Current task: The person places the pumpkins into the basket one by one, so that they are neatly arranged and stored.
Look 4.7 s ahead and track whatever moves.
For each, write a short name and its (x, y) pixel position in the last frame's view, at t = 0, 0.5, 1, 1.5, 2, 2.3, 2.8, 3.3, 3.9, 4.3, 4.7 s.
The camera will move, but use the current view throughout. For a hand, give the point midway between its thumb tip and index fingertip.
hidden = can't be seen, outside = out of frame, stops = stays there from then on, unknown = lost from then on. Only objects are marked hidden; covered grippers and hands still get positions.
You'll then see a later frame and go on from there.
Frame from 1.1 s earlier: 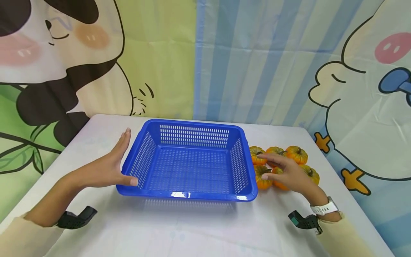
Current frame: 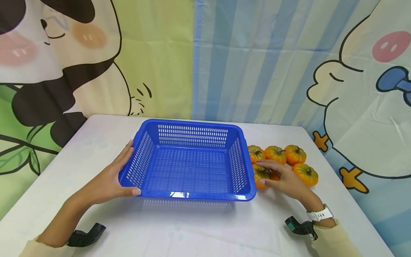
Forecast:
small orange pumpkin: (260, 176) (259, 176) (260, 177) (260, 176) (266, 169) (271, 165) (271, 147) (251, 139) (226, 131) (210, 127) (198, 128)
right hand: (258, 174) (255, 178) (253, 178) (254, 177) (265, 169) (270, 165) (272, 147) (252, 138) (226, 128) (209, 125) (196, 126)

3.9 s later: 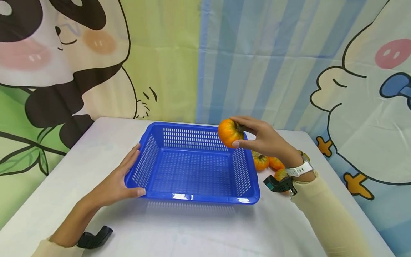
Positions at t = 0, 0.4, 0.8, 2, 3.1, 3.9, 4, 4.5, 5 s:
small orange pumpkin: (231, 133) (215, 130) (203, 130) (174, 137) (177, 153) (174, 153) (175, 152) (171, 151) (167, 152)
right hand: (230, 131) (214, 128) (201, 128) (169, 136) (171, 153) (175, 150) stops

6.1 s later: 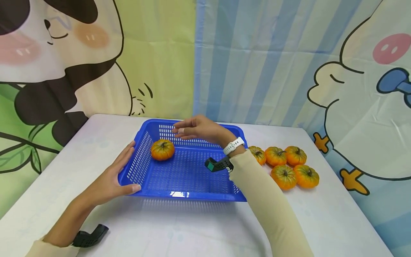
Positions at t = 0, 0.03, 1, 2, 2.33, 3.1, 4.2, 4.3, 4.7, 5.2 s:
right hand: (175, 129) (175, 129) (203, 119) (249, 128) (253, 133) (261, 137) (255, 147) (256, 148) (253, 155) (255, 151)

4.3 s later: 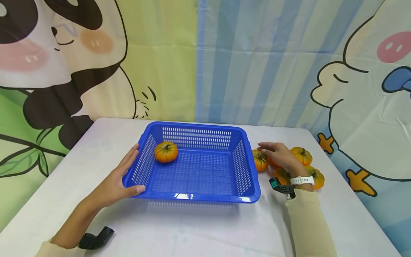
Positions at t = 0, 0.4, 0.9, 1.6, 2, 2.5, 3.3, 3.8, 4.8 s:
small orange pumpkin: (259, 160) (257, 162) (257, 159) (259, 144) (261, 139) (261, 135) (256, 128) (239, 124) (218, 122)
right hand: (259, 149) (256, 156) (258, 152) (265, 139) (268, 135) (269, 129) (263, 122) (245, 116) (221, 115)

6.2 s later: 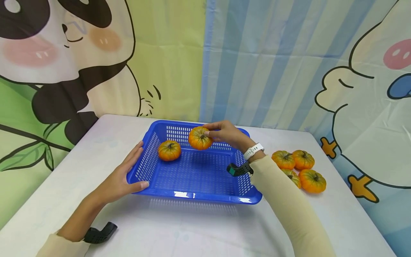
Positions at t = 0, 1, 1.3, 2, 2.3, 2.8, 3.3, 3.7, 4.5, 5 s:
small orange pumpkin: (200, 138) (202, 151) (203, 154) (202, 153) (203, 154) (196, 154) stops
right hand: (202, 131) (200, 144) (201, 147) (201, 147) (206, 149) (203, 148) (200, 148) (201, 145) (193, 136) (208, 131)

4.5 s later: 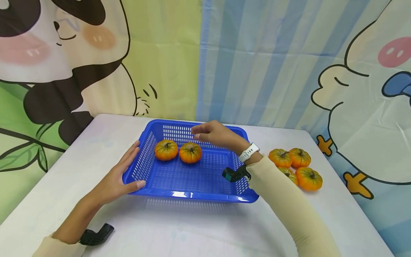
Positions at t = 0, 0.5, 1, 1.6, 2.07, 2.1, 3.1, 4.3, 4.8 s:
small orange pumpkin: (288, 176) (288, 176) (288, 176) (288, 176) (288, 176) (288, 176) (288, 176) (276, 180) (275, 180)
right hand: (190, 135) (205, 130) (227, 131) (250, 141) (261, 147) (262, 147) (292, 161) (282, 171) (278, 173)

